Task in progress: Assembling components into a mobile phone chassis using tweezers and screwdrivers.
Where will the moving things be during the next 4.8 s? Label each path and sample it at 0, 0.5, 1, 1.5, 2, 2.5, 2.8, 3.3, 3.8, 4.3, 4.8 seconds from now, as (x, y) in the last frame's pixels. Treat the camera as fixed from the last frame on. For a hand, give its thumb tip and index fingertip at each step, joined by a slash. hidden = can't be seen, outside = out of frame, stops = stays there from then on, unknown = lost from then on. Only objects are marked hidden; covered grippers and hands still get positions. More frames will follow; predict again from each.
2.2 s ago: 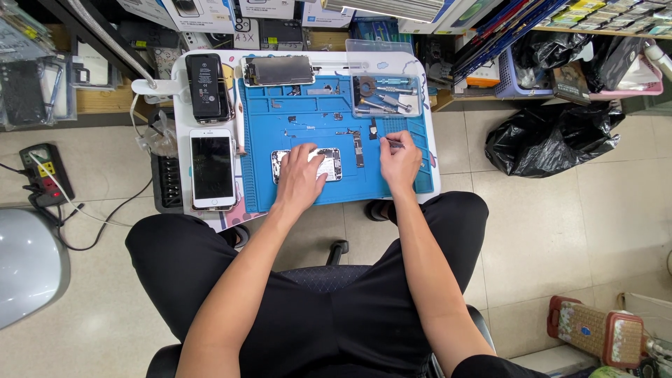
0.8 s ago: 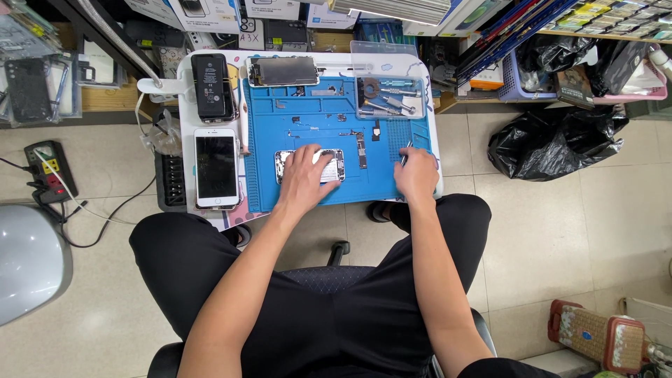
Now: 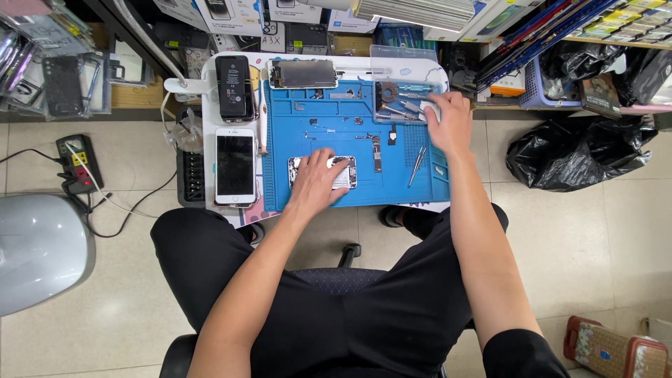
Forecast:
dark red precision screwdriver: (414, 108) (414, 108) (411, 107) (428, 123) (382, 155) (376, 151) (370, 152) (366, 153) (361, 152) (361, 151) (356, 155)
right hand: (427, 110)/(428, 101) (415, 109)/(418, 109) (411, 110)/(415, 108) (420, 124)/(423, 118) (371, 159)/(373, 156) (365, 151)/(367, 150) (361, 154)/(361, 151) (359, 153)/(359, 151) (355, 155)/(356, 147) (359, 154)/(355, 140) (352, 153)/(344, 140)

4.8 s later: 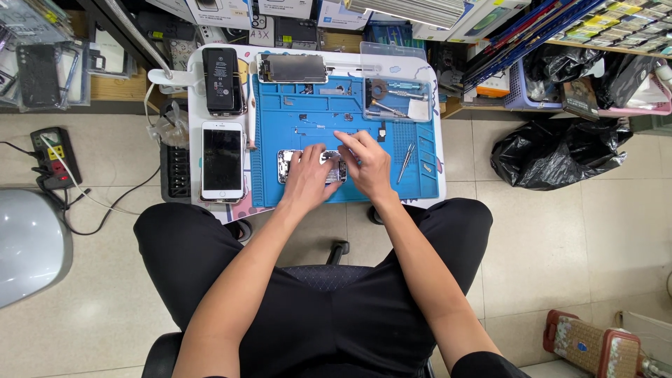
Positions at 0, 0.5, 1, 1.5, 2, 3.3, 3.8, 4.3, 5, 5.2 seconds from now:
right hand: (341, 146)/(334, 132) (342, 146)/(335, 130) (346, 143)/(338, 125) (339, 149)/(331, 131) (341, 147)/(334, 131) (340, 146)/(335, 129) (345, 151)/(350, 120) stops

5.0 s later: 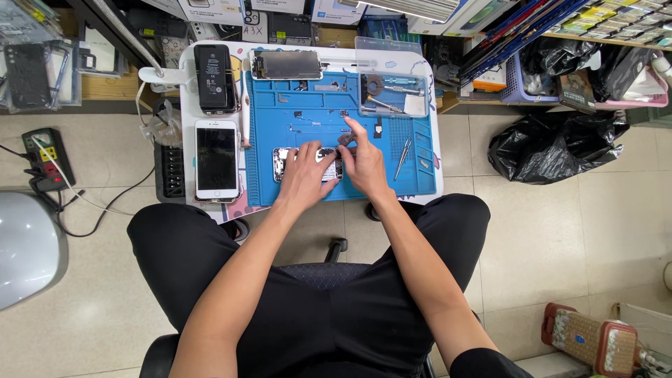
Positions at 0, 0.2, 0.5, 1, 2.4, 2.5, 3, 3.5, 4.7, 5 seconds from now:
metal tweezers: (402, 159) (402, 159) (402, 159) (402, 159) (402, 159) (402, 159) (404, 166) (375, 161) (360, 154) (357, 154)
dark red precision screwdriver: (346, 139) (345, 139) (347, 138) (353, 138) (396, 100) stops
right hand: (343, 147)/(347, 117) (342, 148)/(346, 117) (342, 147)/(347, 117) (343, 145)/(352, 121) (397, 108)/(395, 104) (399, 123)/(399, 120) (405, 151)/(404, 151) (386, 162)/(376, 146) (348, 157)/(346, 151) (345, 157)/(342, 151)

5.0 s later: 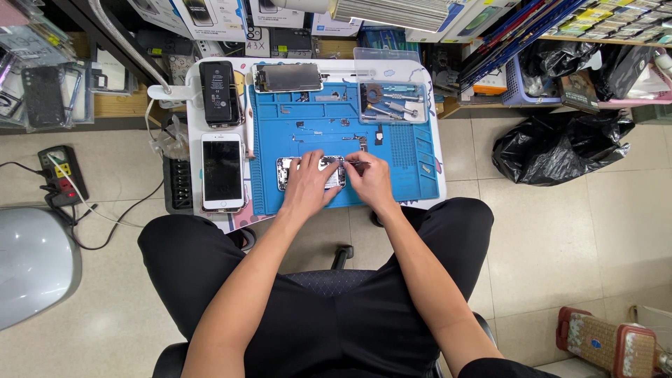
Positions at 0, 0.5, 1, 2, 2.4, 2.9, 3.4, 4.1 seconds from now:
metal tweezers: (357, 163) (356, 162) (355, 162) (396, 162) stops
right hand: (347, 165)/(344, 160) (346, 164)/(345, 159) (345, 164)/(343, 160) (385, 165)/(384, 162) stops

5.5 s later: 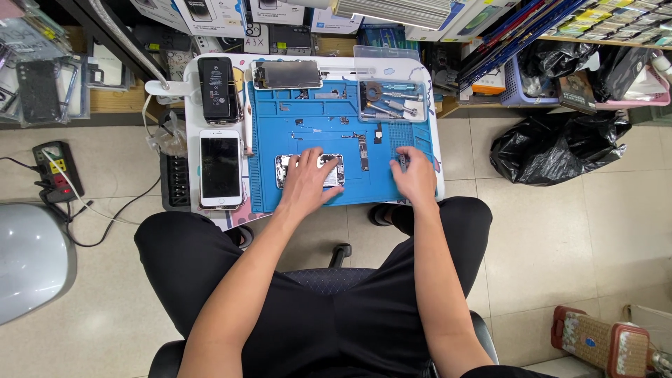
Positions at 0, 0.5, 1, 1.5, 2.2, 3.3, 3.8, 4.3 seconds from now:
dark red precision screwdriver: (399, 106) (399, 106) (399, 106) (399, 106) (395, 110) (404, 114) (386, 160) (364, 154)
right hand: (395, 163)/(398, 152) (387, 186)/(398, 159) (400, 167)/(409, 147) (395, 119)/(397, 112) (391, 113)/(393, 108) (399, 116)/(393, 110) (371, 158)/(372, 154) (352, 155)/(355, 155)

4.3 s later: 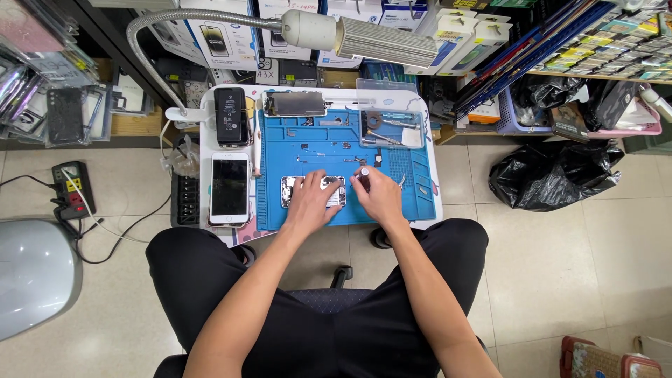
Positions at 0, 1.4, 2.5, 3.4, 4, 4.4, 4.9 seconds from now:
dark red precision screwdriver: (364, 176) (359, 164) (351, 169) (351, 165) stops
right hand: (354, 178)/(356, 178) (350, 165)/(349, 165) (344, 172)/(345, 157) (346, 164)/(347, 158) (347, 164)/(349, 160) (348, 166)/(348, 160) (351, 162)/(351, 159)

